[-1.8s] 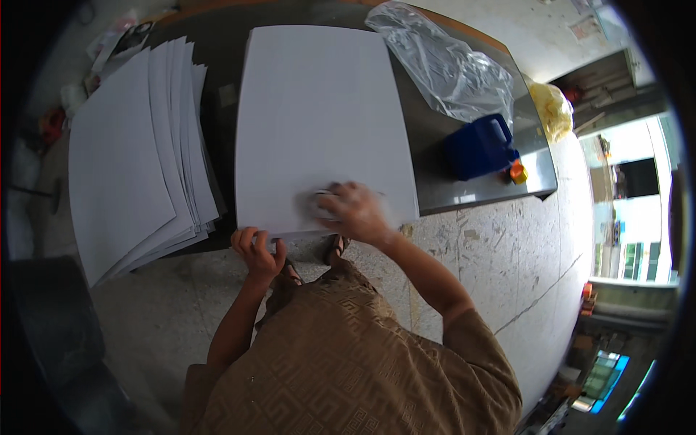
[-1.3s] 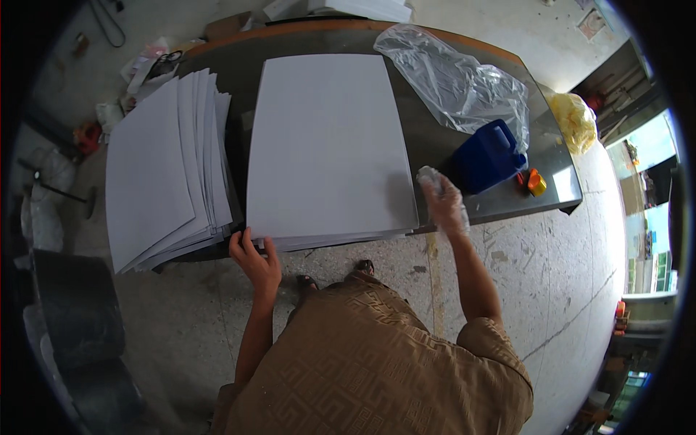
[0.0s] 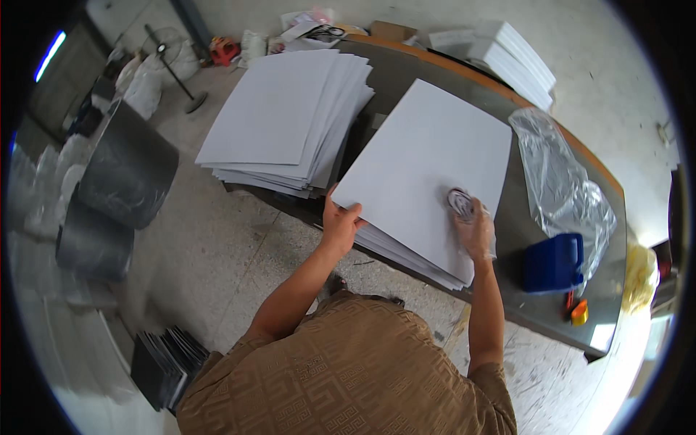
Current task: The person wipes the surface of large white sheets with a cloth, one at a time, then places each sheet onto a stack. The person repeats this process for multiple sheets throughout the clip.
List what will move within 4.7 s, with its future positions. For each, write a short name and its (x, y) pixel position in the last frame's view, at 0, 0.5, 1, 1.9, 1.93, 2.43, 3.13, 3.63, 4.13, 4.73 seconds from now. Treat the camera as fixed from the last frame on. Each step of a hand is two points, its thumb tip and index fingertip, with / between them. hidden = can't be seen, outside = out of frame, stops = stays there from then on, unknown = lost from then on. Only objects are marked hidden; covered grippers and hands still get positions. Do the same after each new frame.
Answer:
crumpled white cloth with dark red trim: (461, 203) (468, 201) (378, 205) (368, 186) (374, 176) (426, 86) (399, 191) (446, 111) (423, 238) (467, 148)
large white sheet: (433, 174) (300, 105) (287, 117) (281, 114) stops
left hand: (360, 205)/(344, 183) (216, 161)/(209, 147) (213, 158)/(207, 157) (370, 258)/(369, 245) (371, 258)/(369, 245) (361, 264)/(362, 263) (363, 262)/(361, 254) (359, 261)/(356, 255) (363, 258)/(358, 249) (358, 257)/(350, 247)
right hand: (457, 213)/(472, 197) (463, 210)/(468, 197) (377, 225)/(374, 194) (372, 201)/(368, 179) (377, 190)/(374, 170) (422, 90)/(427, 83) (399, 199)/(397, 182) (443, 121)/(451, 115) (423, 245)/(425, 227) (463, 161)/(470, 149)

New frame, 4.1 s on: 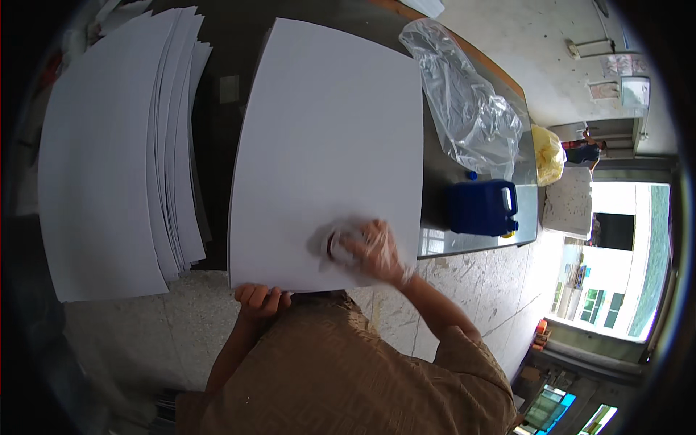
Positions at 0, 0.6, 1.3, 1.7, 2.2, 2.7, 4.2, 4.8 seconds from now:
crumpled white cloth with dark red trim: (343, 245) (365, 101) (409, 73) (409, 94) (425, 278) (393, 245) (386, 244) (251, 231)
large white sheet: (332, 150) (332, 150) (332, 150) (332, 150) (332, 150) (332, 150) (103, 151) (102, 158)
left hand: (285, 293)/(278, 293) (281, 297)/(269, 297) (280, 300)/(268, 301) (276, 292)/(265, 293) (242, 276)/(223, 259) (242, 259)/(224, 251) (79, 266)/(80, 256) (269, 293)/(265, 283)
right hand: (345, 251)/(340, 232) (362, 120)/(370, 101) (396, 80)/(407, 75) (399, 103)/(411, 94) (411, 283)/(427, 273) (384, 254)/(401, 239) (380, 254)/(393, 234) (257, 253)/(250, 225)

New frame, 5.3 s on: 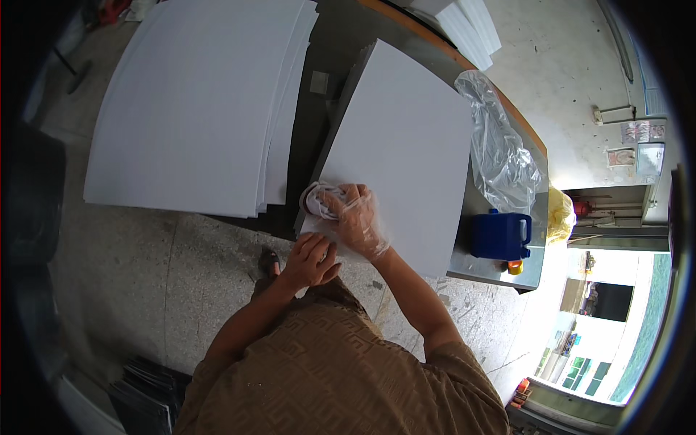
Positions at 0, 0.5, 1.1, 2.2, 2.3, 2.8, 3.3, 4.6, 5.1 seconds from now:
crumpled white cloth with dark red trim: (322, 200) (384, 44) (353, 252) (390, 256) (400, 215) (438, 88) (425, 239) (457, 259) (433, 240)
left hand: (339, 262)/(336, 248) (335, 270)/(329, 265) (328, 259)/(328, 254) (326, 258)/(322, 253) (325, 260)/(322, 255) (321, 263)/(319, 257) (322, 257)/(321, 250) (300, 229)/(290, 212) (350, 229)/(344, 214)
right hand: (328, 216)/(324, 191) (382, 50)/(389, 43) (359, 264)/(353, 244) (390, 263)/(392, 245) (399, 223)/(405, 203) (426, 99)/(432, 90) (418, 248)/(431, 228) (444, 264)/(459, 256) (426, 247)/(441, 234)

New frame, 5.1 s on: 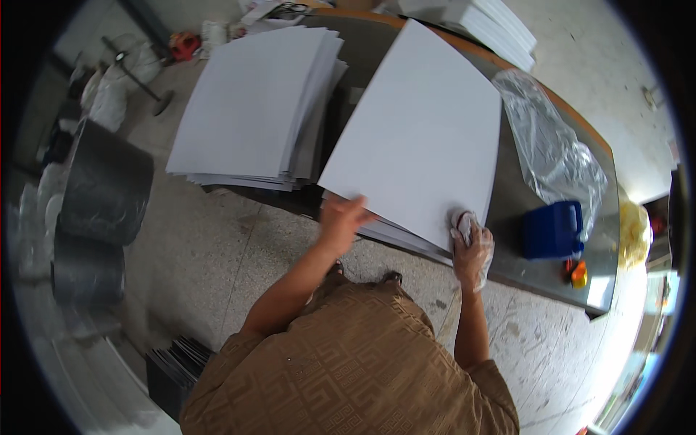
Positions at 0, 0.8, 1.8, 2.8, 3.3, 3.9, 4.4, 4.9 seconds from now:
crumpled white cloth with dark red trim: (463, 225) (465, 224) (346, 185) (390, 110) (400, 131) (409, 157) (425, 129) (435, 110)
large white sheet: (424, 136) (239, 98) (246, 103) stops
left hand: (362, 198)/(360, 187) (198, 169)/(201, 165) (368, 239)/(365, 224) (362, 246)/(360, 239) (363, 247)/(358, 239) (364, 244)/(355, 234) (362, 247)/(352, 235) (358, 245)/(349, 232)
right hand: (456, 233)/(472, 219) (459, 234)/(472, 216) (350, 200)/(348, 179) (389, 121)/(394, 111) (401, 139)/(402, 128) (405, 164)/(408, 150) (425, 138)/(426, 126) (434, 119)/(439, 110)

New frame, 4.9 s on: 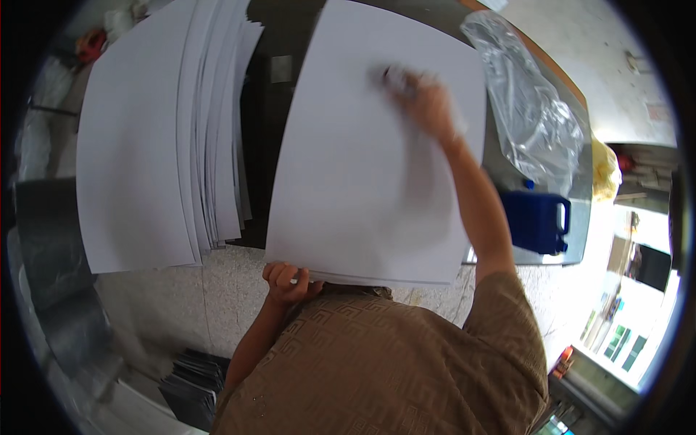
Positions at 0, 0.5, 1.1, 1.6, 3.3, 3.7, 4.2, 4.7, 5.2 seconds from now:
crumpled white cloth with dark red trim: (398, 82) (401, 211) (456, 36) (433, 254) (451, 98) (456, 42) (440, 262) (483, 249) (437, 249)
large white sheet: (374, 136) (374, 136) (374, 136) (374, 136) (379, 134) (378, 145) (377, 144) (97, 136) (139, 131)
left hand: (321, 281)/(307, 274) (321, 275)/(307, 264) (313, 278)/(298, 270) (320, 271)/(306, 258) (294, 250)/(293, 239) (299, 264)/(294, 252) (301, 260)/(297, 244) (102, 274)/(97, 263) (108, 223)/(111, 215)
right hand: (397, 96)/(404, 79) (402, 222)/(402, 201) (450, 40)/(456, 33) (428, 259)/(438, 241) (442, 112)/(451, 101) (453, 45)/(460, 42) (439, 273)/(448, 252) (485, 253)/(482, 235) (436, 255)/(442, 246)

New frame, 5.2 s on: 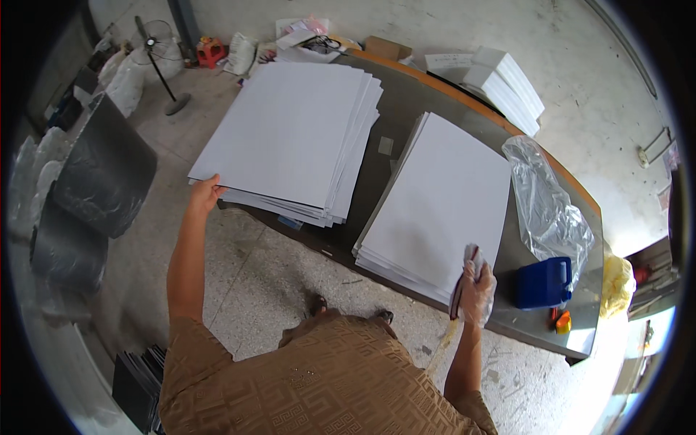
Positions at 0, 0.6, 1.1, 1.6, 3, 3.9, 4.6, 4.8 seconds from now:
crumpled white cloth with dark red trim: (471, 264) (398, 234) (384, 234) (394, 226) (434, 184) (398, 278) (468, 136) (460, 172)
left hand: (216, 172)/(219, 171) (365, 280)/(373, 267) (376, 282)/(383, 265) (378, 281)/(385, 270) (371, 279)/(376, 273) (369, 272)/(375, 265) (361, 279)/(365, 277) (364, 274)/(368, 269)
right hand: (470, 266)/(474, 265) (397, 248)/(403, 227) (387, 248)/(387, 227) (396, 235)/(392, 216) (433, 191)/(433, 177) (401, 287)/(402, 272) (468, 141)/(472, 133) (463, 176)/(466, 164)

